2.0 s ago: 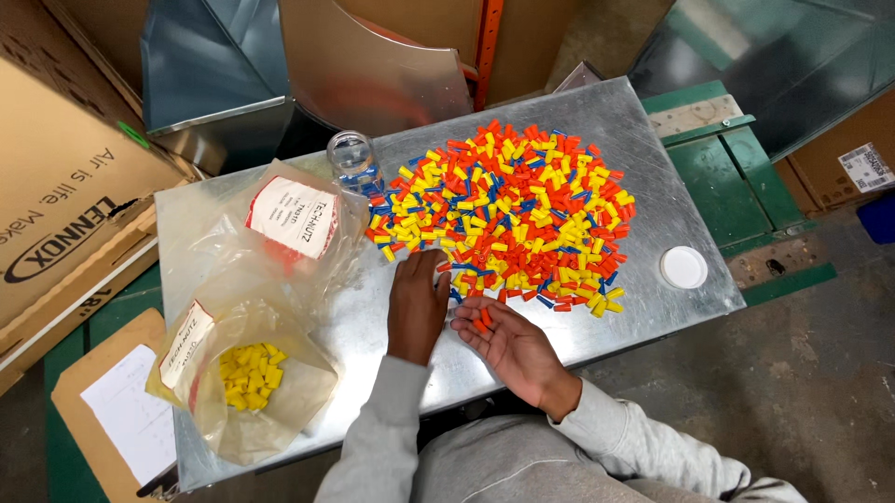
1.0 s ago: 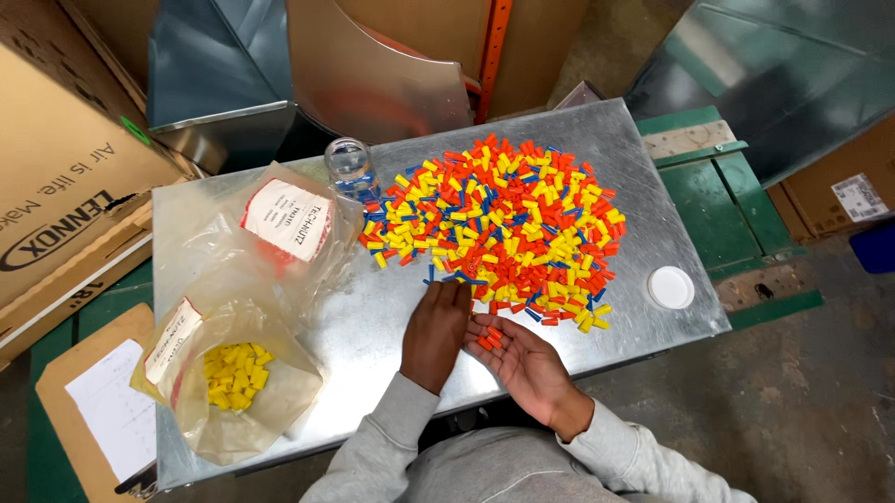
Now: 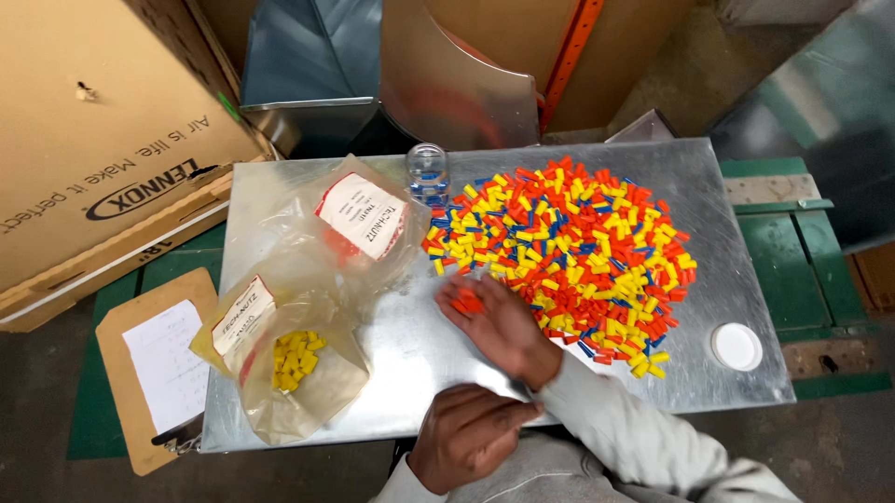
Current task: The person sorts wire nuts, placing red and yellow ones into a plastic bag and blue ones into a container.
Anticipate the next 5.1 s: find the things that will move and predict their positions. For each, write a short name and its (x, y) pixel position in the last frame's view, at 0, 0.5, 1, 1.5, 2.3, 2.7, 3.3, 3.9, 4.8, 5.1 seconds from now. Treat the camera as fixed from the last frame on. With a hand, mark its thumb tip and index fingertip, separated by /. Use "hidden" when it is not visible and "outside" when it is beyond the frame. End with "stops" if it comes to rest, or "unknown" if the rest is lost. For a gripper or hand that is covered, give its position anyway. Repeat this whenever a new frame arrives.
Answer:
bunch of red wire nuts: (466, 302) (420, 265) hidden hidden hidden hidden hidden hidden hidden hidden
bunch of blue wire nuts: hidden hidden hidden hidden (543, 353) (554, 359) (547, 357) (522, 360) (472, 159) hidden
left hand: (515, 410)/(532, 406) (457, 349)/(471, 341) (452, 329)/(454, 308) (470, 337)/(476, 325) (500, 332)/(504, 333) (507, 304)/(519, 284) (501, 311)/(510, 298) (463, 327)/(475, 326) (475, 328)/(486, 305) (476, 326)/(485, 308)
right hand: (480, 274)/(453, 276) (488, 241)/(431, 250) (478, 217)/(426, 221) (509, 355)/(497, 358) (558, 342)/(523, 338) (567, 336)/(530, 332) (562, 334)/(523, 333) (536, 336)/(500, 336) (496, 129)/(459, 134) (455, 88)/(411, 104)

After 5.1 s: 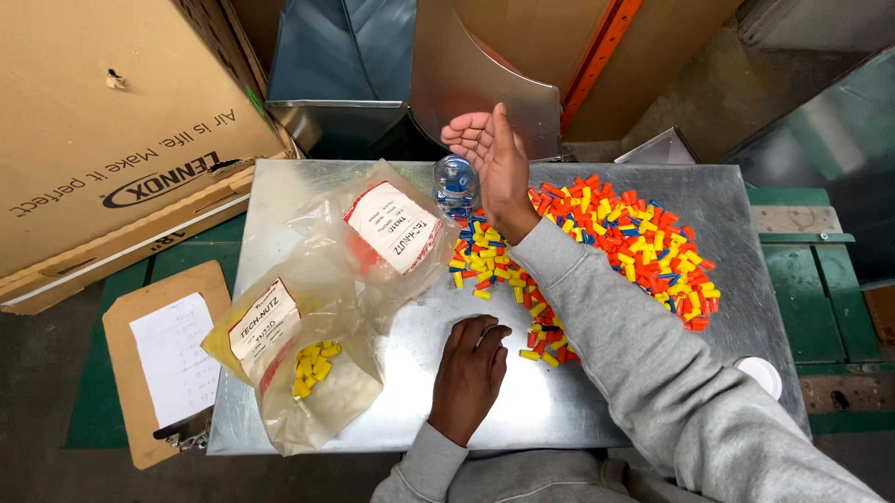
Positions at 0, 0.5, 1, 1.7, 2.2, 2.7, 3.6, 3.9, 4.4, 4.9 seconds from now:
bunch of yellow wire nuts: hidden hidden hidden (503, 324) (564, 364) (577, 401) (591, 382) (590, 381) (582, 380) (509, 388)
left hand: (500, 348)/(509, 330) (484, 309)/(487, 283) (506, 293)/(480, 271) (489, 319)/(501, 309) (560, 360)/(566, 349) (520, 348)/(532, 321) (569, 347)/(562, 321) (547, 335)/(551, 331) (523, 329)/(538, 322) (506, 402)/(519, 369)
right hand: (501, 109)/(452, 121) (552, 266)/(517, 272) (530, 386)/(526, 363) (547, 358)/(531, 349) (592, 357)/(563, 344) (579, 389)/(563, 391) (607, 364)/(574, 354) (612, 365)/(576, 357) (601, 363)/(569, 357) (521, 362)/(510, 363)

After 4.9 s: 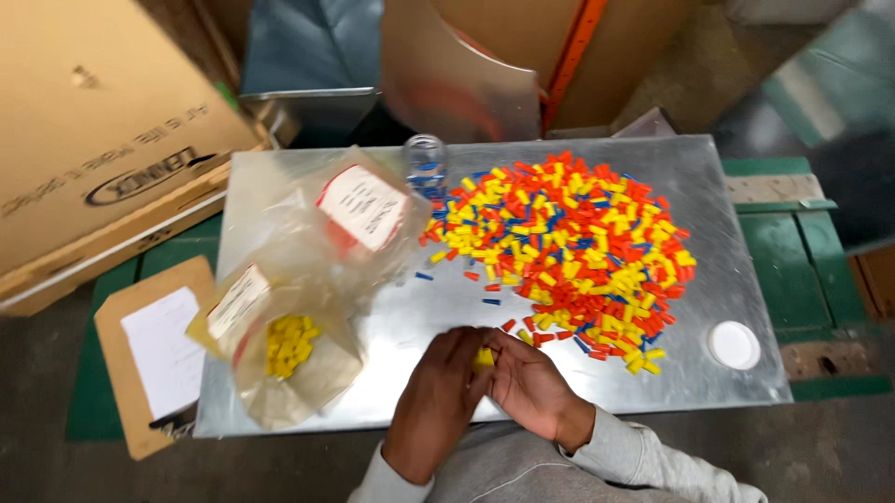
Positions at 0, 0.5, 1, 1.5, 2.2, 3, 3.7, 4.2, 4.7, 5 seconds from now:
bunch of blue wire nuts: hidden hidden hidden hidden (530, 361) (474, 290) hidden hidden hidden hidden
left hand: (476, 367)/(489, 335) outside (458, 366)/(458, 352) (519, 344)/(524, 323) (521, 352)/(534, 335) (482, 297)/(480, 274) (471, 312)/(474, 299) (506, 227)/(513, 204) (520, 218)/(527, 192) (520, 226)/(529, 205)
right hand: (495, 332)/(484, 334) (325, 326)/(303, 334) (516, 357)/(503, 354) (547, 346)/(513, 337) (548, 337)/(520, 336) (496, 264)/(468, 261) (467, 99)/(441, 97) (563, 203)/(559, 182) (547, 223)/(546, 198) (547, 221)/(543, 207)

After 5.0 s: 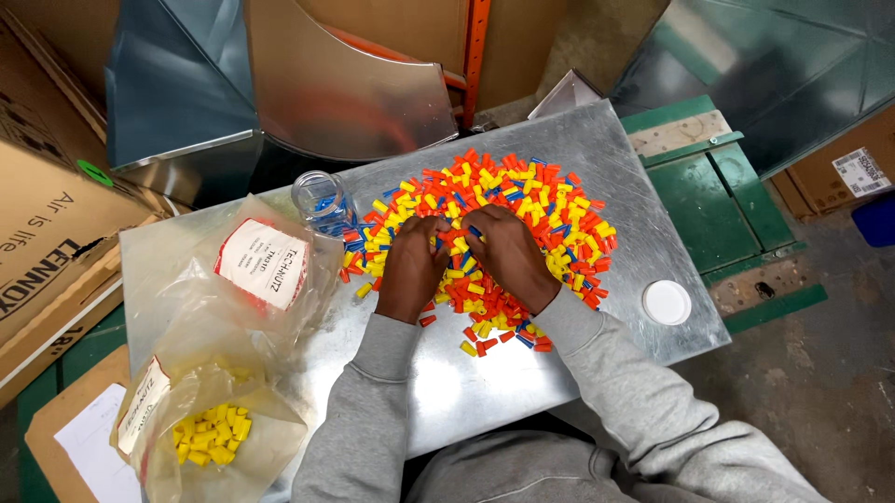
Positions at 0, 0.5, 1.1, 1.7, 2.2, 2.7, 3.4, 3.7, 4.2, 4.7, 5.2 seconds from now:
bunch of blue wire nuts: (475, 232) (489, 224) (472, 233) (345, 165) hidden hidden hidden hidden hidden hidden hidden
bunch of yellow wire nuts: hidden hidden hidden hidden hidden hidden (387, 299) (501, 356) (545, 368) (561, 424) (531, 426)
left hand: (443, 247)/(446, 224) (445, 258)/(449, 234) (433, 251)/(436, 231) (297, 199)/(294, 176) (375, 295)/(382, 286) (394, 296)/(393, 272) (402, 305)/(401, 293) (510, 360)/(508, 332) (485, 320)/(482, 300) (474, 320)/(472, 309) (474, 313)/(474, 305)
right hand: (469, 234)/(462, 221) (480, 234)/(476, 214) (476, 228)/(468, 210) (339, 178)/(324, 149) (342, 180)/(319, 158) (466, 346)/(453, 341) (466, 381)/(454, 380) (505, 335)/(477, 346) (546, 348)/(522, 353) (553, 398)/(548, 416) (527, 401)/(509, 392)

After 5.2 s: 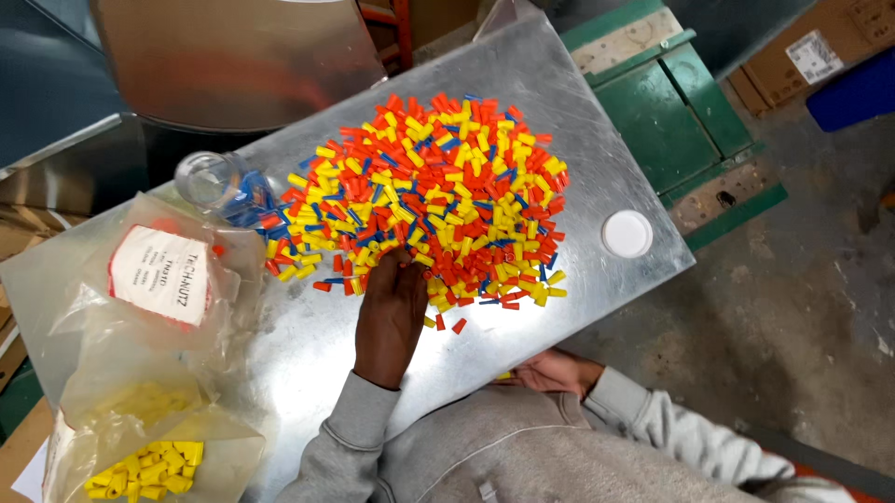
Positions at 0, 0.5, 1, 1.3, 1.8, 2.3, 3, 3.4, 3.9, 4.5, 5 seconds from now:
bunch of yellow wire nuts: (503, 376) (469, 396) (503, 404) (496, 383) (502, 343) (480, 335) (486, 342) (509, 340) (491, 352) (478, 349) (431, 355)
left hand: (420, 277)/(419, 267) (423, 277)/(422, 266) (421, 283)/(424, 270) (444, 309)/(444, 299) (437, 313)/(425, 281) (408, 290)/(410, 268) (451, 328)/(448, 335) (452, 308)/(458, 295) (443, 325)/(449, 313) (434, 317)/(439, 313) (401, 399)/(406, 369)
right hand: (495, 352)/(477, 346) (466, 367)/(446, 361) (504, 383)/(483, 396) (503, 356)/(470, 360) (506, 315)/(484, 316) (479, 307)/(450, 314) (491, 314)/(457, 316) (516, 311)/(481, 313) (494, 328)/(460, 329) (487, 322)/(451, 326) (434, 326)/(420, 324)

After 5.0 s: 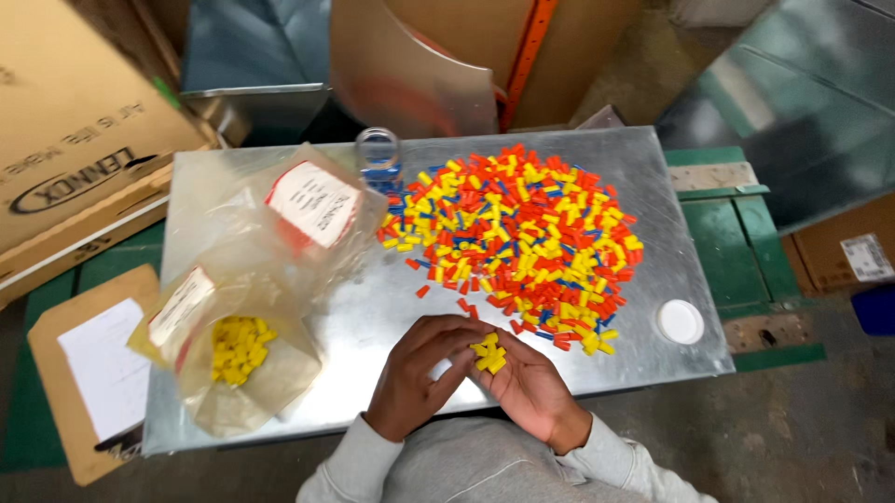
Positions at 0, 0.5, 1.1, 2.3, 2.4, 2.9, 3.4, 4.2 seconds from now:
bunch of yellow wire nuts: (488, 354) (284, 355) hidden hidden hidden hidden hidden hidden
bunch of red wire nuts: hidden hidden hidden (526, 343) (540, 350) (552, 358) (536, 354) (524, 339)
left hand: (477, 361)/(490, 339) (349, 423)/(360, 420) (437, 366)/(435, 340) (551, 341)/(558, 322) (532, 321)/(528, 289) (503, 304)/(511, 286) (491, 286)/(497, 279) (530, 345)/(527, 318)
right hand: (501, 329)/(487, 324) (297, 316)/(261, 340) (409, 361)/(394, 345) (549, 332)/(533, 323) (559, 334)/(536, 330) (566, 339)/(541, 337) (544, 332)/(524, 333) (533, 315)/(518, 312)

